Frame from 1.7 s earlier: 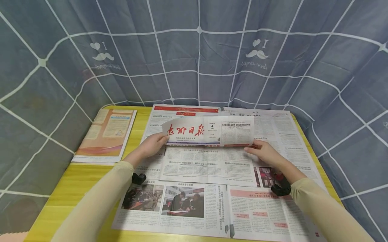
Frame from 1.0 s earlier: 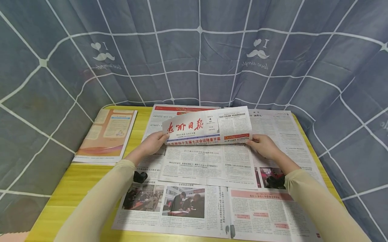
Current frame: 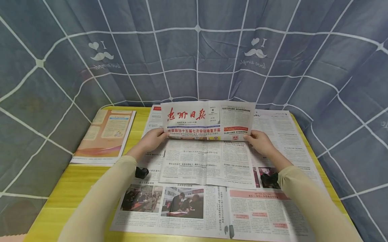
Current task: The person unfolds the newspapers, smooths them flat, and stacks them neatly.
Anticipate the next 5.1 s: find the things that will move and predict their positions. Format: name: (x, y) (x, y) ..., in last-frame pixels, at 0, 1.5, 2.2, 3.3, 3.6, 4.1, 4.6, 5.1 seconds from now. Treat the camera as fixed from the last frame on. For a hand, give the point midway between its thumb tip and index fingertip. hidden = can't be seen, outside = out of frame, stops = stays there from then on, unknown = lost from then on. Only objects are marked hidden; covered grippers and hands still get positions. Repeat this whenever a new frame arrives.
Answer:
white newspaper with red masthead: (207, 144) (210, 147) (211, 152) (213, 159) stops
left hand: (167, 134) (169, 112) (172, 125) (172, 137) (171, 139) (171, 139) (172, 140) (178, 130)
right hand: (242, 135) (246, 132) (248, 132) (248, 140) stops

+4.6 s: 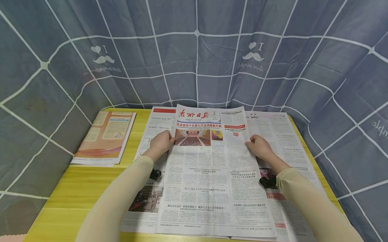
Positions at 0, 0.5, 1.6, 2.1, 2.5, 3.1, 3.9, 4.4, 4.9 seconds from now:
left hand: (171, 141) (177, 131) unknown
right hand: (247, 143) (247, 143) (247, 144) (247, 144) (246, 143) (245, 137) (241, 137) (238, 138) (234, 140)

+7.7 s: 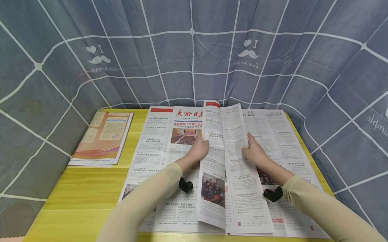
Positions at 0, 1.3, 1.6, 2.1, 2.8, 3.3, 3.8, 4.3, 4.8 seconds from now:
left hand: (202, 134) (181, 128) (168, 125) (148, 123) (128, 126) (131, 133) (133, 135) (134, 137) (135, 141)
right hand: (245, 140) (249, 135) (256, 132) (276, 125) (300, 126) (299, 132) (297, 137) (295, 140) (297, 142)

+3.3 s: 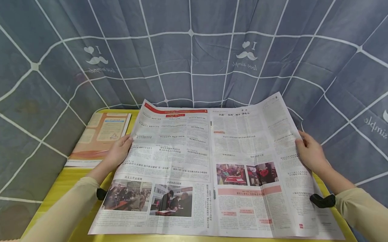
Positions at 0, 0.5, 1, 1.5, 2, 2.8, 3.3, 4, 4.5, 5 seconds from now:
left hand: (129, 134) (131, 136) (132, 138) (133, 142) (135, 144) (134, 146) (134, 146) (133, 147) (130, 146) (128, 147)
right hand: (297, 134) (294, 139) (293, 142) (295, 143) (296, 144) (296, 146) (297, 147) (297, 147) (297, 150) (300, 152)

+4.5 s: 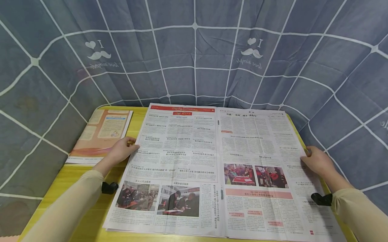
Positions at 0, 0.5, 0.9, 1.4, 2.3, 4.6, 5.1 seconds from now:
white newspaper with red masthead: (220, 163) (224, 172) stops
orange folded newspaper: (102, 136) (102, 136) (102, 136) (102, 136) (102, 136) (108, 131) (117, 113)
left hand: (135, 144) (133, 145) (130, 142) (120, 140) (98, 147) (77, 142) (88, 124)
right hand: (306, 153) (309, 156) (296, 144) (253, 137) (183, 143) (153, 150) (164, 141)

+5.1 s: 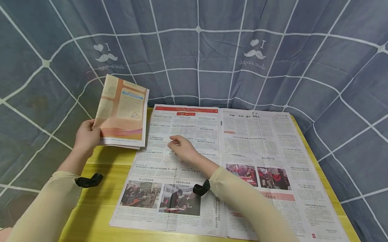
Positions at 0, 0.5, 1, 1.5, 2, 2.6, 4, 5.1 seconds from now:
orange folded newspaper: (122, 112) (161, 111) (195, 122) (217, 134) (228, 141) (229, 145) (228, 143) (222, 138)
left hand: (95, 123) (134, 122) (171, 130) (195, 142) (208, 148) (209, 150) (209, 161) (206, 151)
right hand: (167, 140) (182, 127) (212, 129) (234, 139) (245, 146) (246, 150) (244, 152) (225, 152)

